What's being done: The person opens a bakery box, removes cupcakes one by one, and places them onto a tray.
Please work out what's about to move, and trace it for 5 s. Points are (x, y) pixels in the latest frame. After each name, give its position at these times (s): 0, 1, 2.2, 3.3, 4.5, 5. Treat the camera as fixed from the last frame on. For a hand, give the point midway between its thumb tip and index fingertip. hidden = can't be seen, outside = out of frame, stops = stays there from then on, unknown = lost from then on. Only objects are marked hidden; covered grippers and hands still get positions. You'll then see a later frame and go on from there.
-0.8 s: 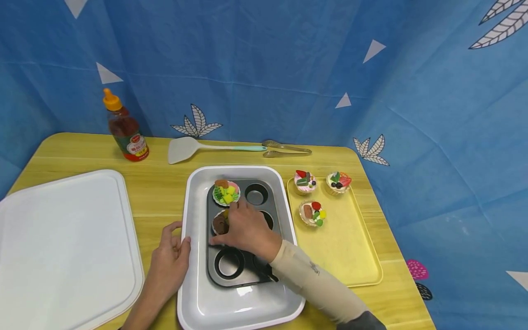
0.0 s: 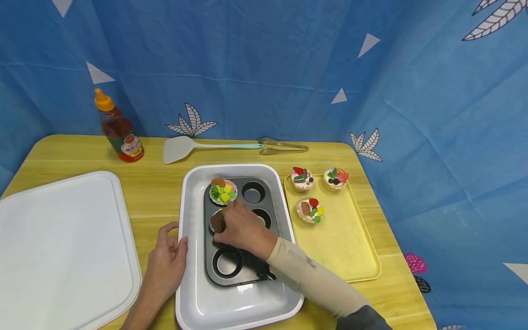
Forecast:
cupcake with brown, yellow and red toppings: (222, 222) (233, 211) (342, 190) (342, 201) hidden (342, 204)
right hand: (226, 222) (236, 214) (340, 196) (339, 207) (310, 180) (256, 174)

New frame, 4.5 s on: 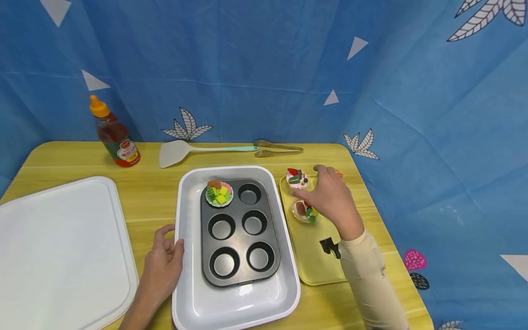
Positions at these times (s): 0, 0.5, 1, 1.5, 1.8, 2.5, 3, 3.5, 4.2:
cupcake with green, yellow and orange toppings: (219, 193) (219, 193) (219, 193) (217, 193) (217, 192) (221, 186) (254, 186) (304, 211) (317, 237)
right hand: (304, 180) (251, 174) (222, 188) (218, 196) (220, 202) (224, 197) (254, 189) (302, 211) (317, 238)

